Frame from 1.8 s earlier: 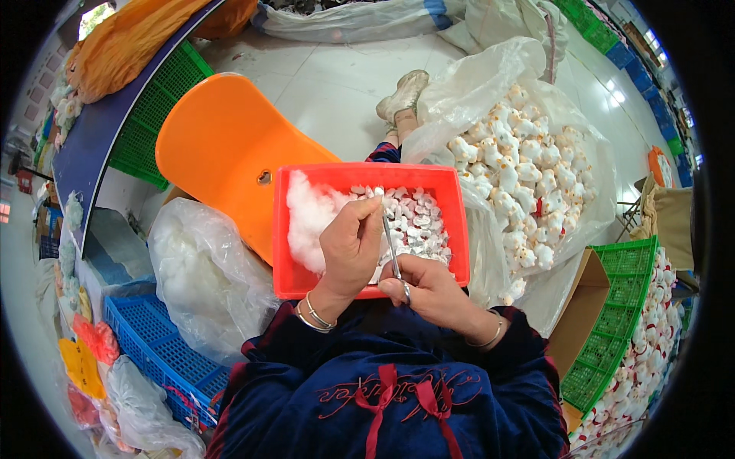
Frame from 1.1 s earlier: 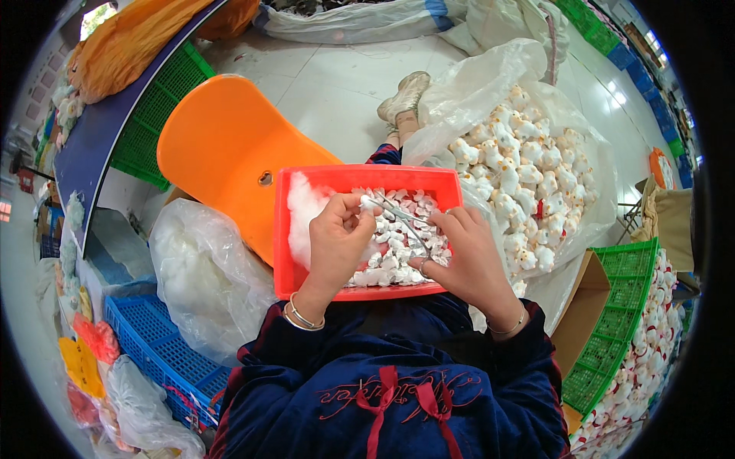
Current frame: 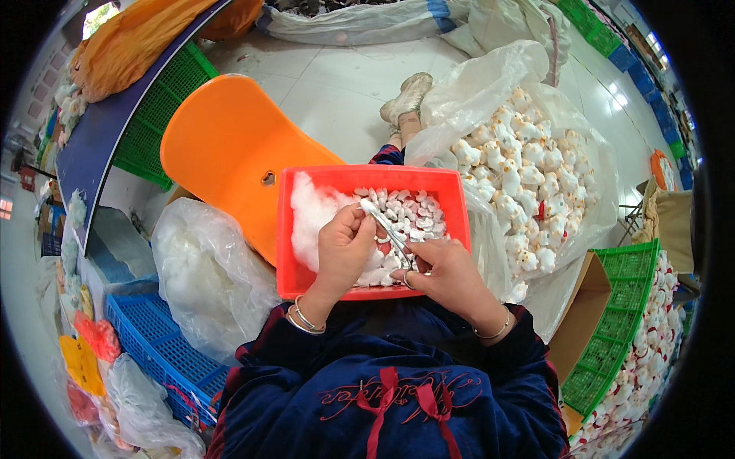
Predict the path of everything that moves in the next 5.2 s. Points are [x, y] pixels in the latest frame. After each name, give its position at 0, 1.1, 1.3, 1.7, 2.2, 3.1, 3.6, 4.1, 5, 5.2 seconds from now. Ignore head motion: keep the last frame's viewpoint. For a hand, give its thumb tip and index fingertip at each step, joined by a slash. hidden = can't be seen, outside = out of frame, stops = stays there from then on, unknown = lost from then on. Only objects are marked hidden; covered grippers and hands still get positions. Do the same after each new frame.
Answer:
metal forceps: [394, 238] [400, 241] [409, 236] [418, 234] [410, 233] [414, 240] [415, 235] [415, 238] [399, 246] [401, 244]
small white fabric toy part: [366, 205] [374, 211] [376, 212] [370, 217] [378, 219] [382, 222] [374, 219] [378, 218] [375, 210] [375, 207]
left hand: [372, 218]/[375, 209] [381, 227]/[384, 215] [371, 225]/[375, 208] [361, 213]/[370, 207] [369, 216]/[378, 211] [380, 224]/[389, 219] [377, 224]/[385, 213] [378, 225]/[385, 212] [374, 215]/[377, 204] [374, 213]/[381, 203]
right hand: [400, 276]/[410, 257] [409, 279]/[413, 259] [425, 270]/[427, 248] [437, 273]/[440, 243] [437, 268]/[437, 228] [438, 275]/[439, 249] [444, 273]/[446, 238] [438, 275]/[440, 247] [405, 288]/[415, 279] [404, 283]/[411, 269]

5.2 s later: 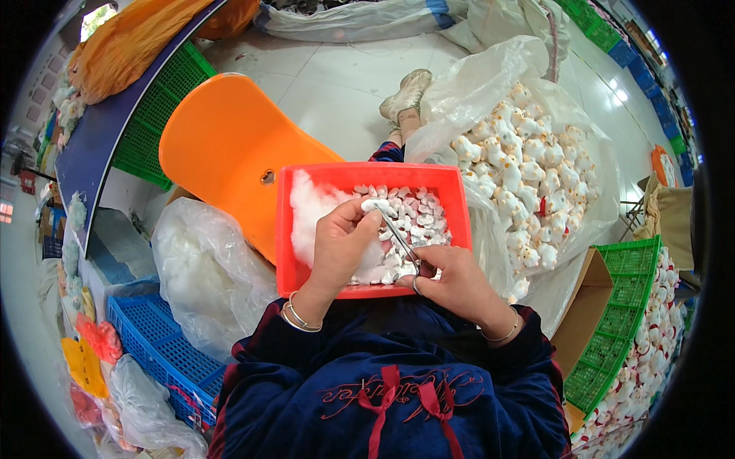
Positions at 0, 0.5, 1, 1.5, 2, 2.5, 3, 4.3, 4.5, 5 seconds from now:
metal forceps: [401, 242] [399, 243] [400, 242] [403, 242] [440, 223] [402, 212] [391, 256] [411, 246] [412, 247] [411, 252]
small white fabric toy part: hidden hidden hidden hidden hidden hidden [375, 262] [371, 231] [370, 229] [367, 227]
tuft of white stuffing: hidden hidden hidden hidden [324, 254] [324, 256] [324, 259] [356, 276] stops
left hand: [373, 212]/[380, 201] [362, 212]/[370, 200] [369, 214]/[378, 207] [370, 211]/[374, 193] [335, 210]/[337, 207] [346, 232]/[346, 232] [335, 226]/[337, 230] [362, 235]/[370, 225] stops
right hand: [404, 282]/[411, 267] [405, 289]/[414, 272] [403, 287]/[409, 269] [412, 284]/[415, 260] [469, 245]/[466, 223] [433, 233]/[429, 211] [427, 256]/[419, 244] [439, 274]/[438, 254] [435, 278]/[438, 259] [436, 280]/[439, 261]

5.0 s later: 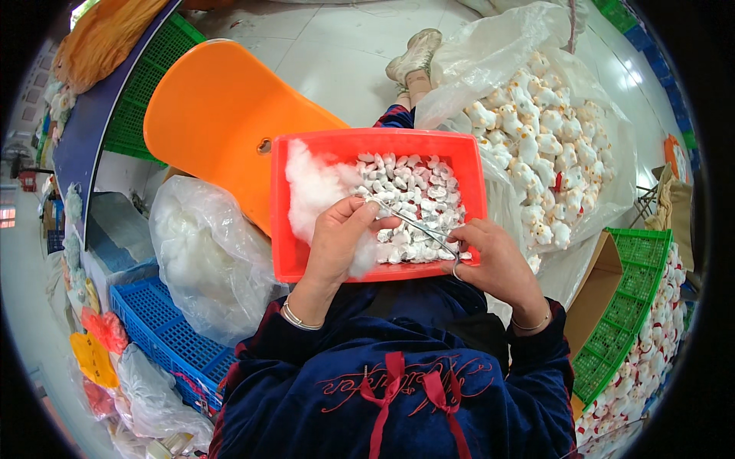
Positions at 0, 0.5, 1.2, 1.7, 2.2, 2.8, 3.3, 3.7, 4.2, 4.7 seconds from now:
metal forceps: [423, 231] [415, 229] [417, 233] [413, 233] [414, 238] [426, 252] [424, 250] [426, 253] [440, 235] [434, 234]
small white fabric toy part: [373, 202] [377, 208] [382, 207] [380, 207] [382, 214] [387, 225] [383, 222] [386, 228] [399, 215] [393, 211]
tuft of white stuffing: [364, 255] [368, 255] [369, 254] [366, 254] [368, 254] [372, 272] [341, 255] [346, 260] [360, 255] [361, 251]
left hand: [370, 206]/[380, 205] [375, 204]/[386, 206] [373, 206]/[384, 207] [374, 208]/[378, 200] [377, 212]/[378, 207] [402, 229]/[408, 221] [376, 216]/[380, 214] [380, 228]/[380, 225] [391, 210]/[384, 227] [388, 206]/[393, 213]
right hand: [449, 263]/[453, 242] [435, 266]/[440, 244] [432, 271]/[435, 249] [428, 275]/[432, 249] [424, 288]/[430, 253] [432, 291]/[439, 268] [443, 292]/[456, 276] [445, 291]/[458, 275] [473, 269]/[477, 249] [464, 268]/[470, 244]

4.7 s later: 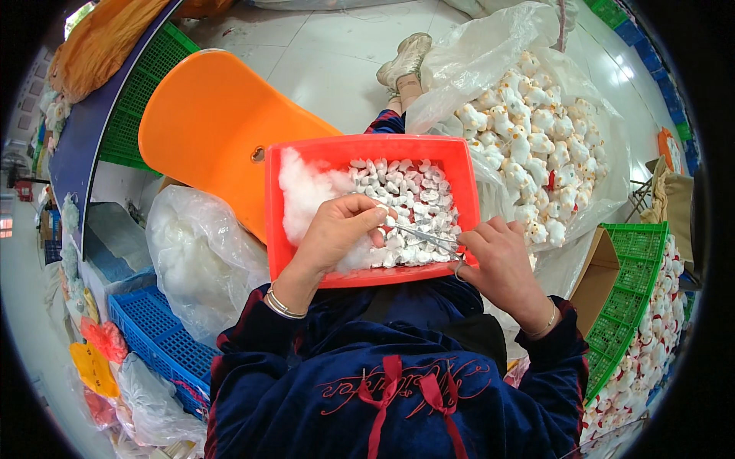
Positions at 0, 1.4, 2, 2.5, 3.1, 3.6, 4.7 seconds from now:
metal forceps: [427, 236] [416, 241] [413, 241] [412, 236] [416, 267] [429, 272] [430, 245]
small white fabric toy part: [386, 216] [385, 212] [381, 209] [382, 208] [379, 247] [393, 257] [392, 213]
tuft of white stuffing: [355, 256] [366, 255] [371, 251] [358, 261] [342, 271] [346, 276] [371, 258]
left hand: [381, 211]/[385, 217] [380, 206]/[393, 206] [374, 203]/[378, 200] [377, 215]/[377, 207] [381, 245]/[379, 244] [388, 258]/[388, 253] [377, 209]/[383, 205]
right hand: [459, 269]/[463, 245] [419, 280]/[429, 262] [420, 288]/[430, 263] [421, 284]/[429, 261] [431, 306]/[434, 290] [443, 306]/[452, 294] [443, 295]/[451, 276]

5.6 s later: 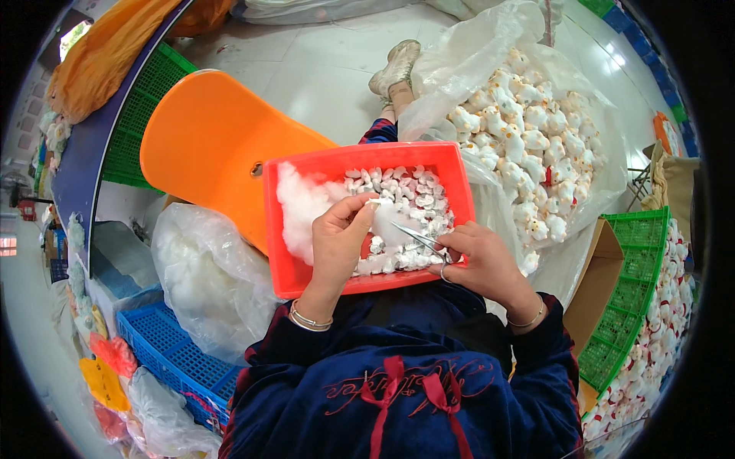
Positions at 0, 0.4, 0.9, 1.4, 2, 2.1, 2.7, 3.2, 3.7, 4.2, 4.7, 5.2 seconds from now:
metal forceps: [421, 239] [422, 235] [427, 245] [434, 244] [430, 241] [427, 241] [422, 237] [418, 229] [409, 237] [418, 237] [438, 230] [430, 238]
small white fabric toy part: [374, 202] [376, 210] [387, 225] [381, 226] [384, 225] [381, 223] [377, 219] [370, 218] [370, 218] [378, 217] [360, 210] [374, 214]
tuft of white stuffing: [390, 224] [393, 223] [400, 245] [403, 246] [402, 237] [398, 235] [399, 224] [389, 219] [393, 218] [394, 221] [383, 210] [392, 220]
left hand: [370, 205]/[373, 195] [374, 213]/[376, 207] [385, 232]/[389, 228] [384, 230]/[387, 226] [387, 228]/[390, 222] [386, 227]/[390, 223] [381, 223]/[385, 216] [374, 224]/[376, 209] [373, 217]/[384, 213] [374, 220]/[377, 220] [365, 215]/[366, 212] [374, 221]/[379, 214]
right hand: [437, 269]/[440, 248] [438, 266]/[441, 245] [449, 274]/[445, 251] [454, 276]/[451, 241] [454, 268]/[448, 244] [451, 271]/[444, 244] [448, 266]/[444, 241] [451, 262]/[447, 224] [430, 267]/[429, 243] [443, 266]/[439, 244] [454, 275]/[455, 231] [449, 269]/[444, 240]

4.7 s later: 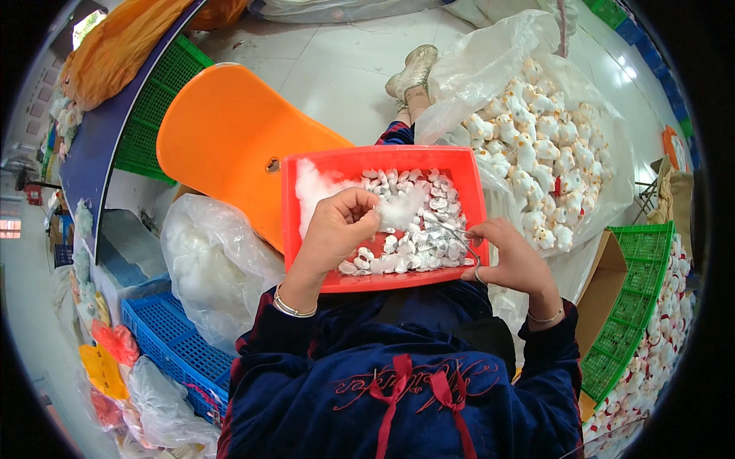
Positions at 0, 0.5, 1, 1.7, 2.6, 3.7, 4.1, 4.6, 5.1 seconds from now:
metal forceps: [450, 232] [443, 239] [433, 233] [431, 229] [437, 234] [434, 219] stops
small white fabric toy part: [377, 209] [390, 214] [385, 215] [392, 212] [391, 216] [380, 212] [386, 204] [380, 199] [387, 204]
tuft of white stuffing: [400, 210] [407, 220] [405, 217] [412, 208] [402, 229] [398, 208] [400, 210] [393, 202] [400, 207]
left hand: [382, 214]/[383, 212] [391, 220]/[395, 214] [394, 221]/[397, 213] [396, 220]/[400, 208] [387, 214]/[388, 221] [383, 215]/[384, 207] [386, 210]/[391, 201] [379, 202]/[382, 203] [390, 207]/[393, 203]
right hand: [464, 276]/[466, 234] [460, 270]/[456, 242] [455, 263]/[452, 230] [455, 262]/[454, 238] [460, 261]/[457, 234] [455, 264]/[454, 213] [454, 255]/[452, 229] [463, 244]/[460, 201] [460, 248]/[454, 218]

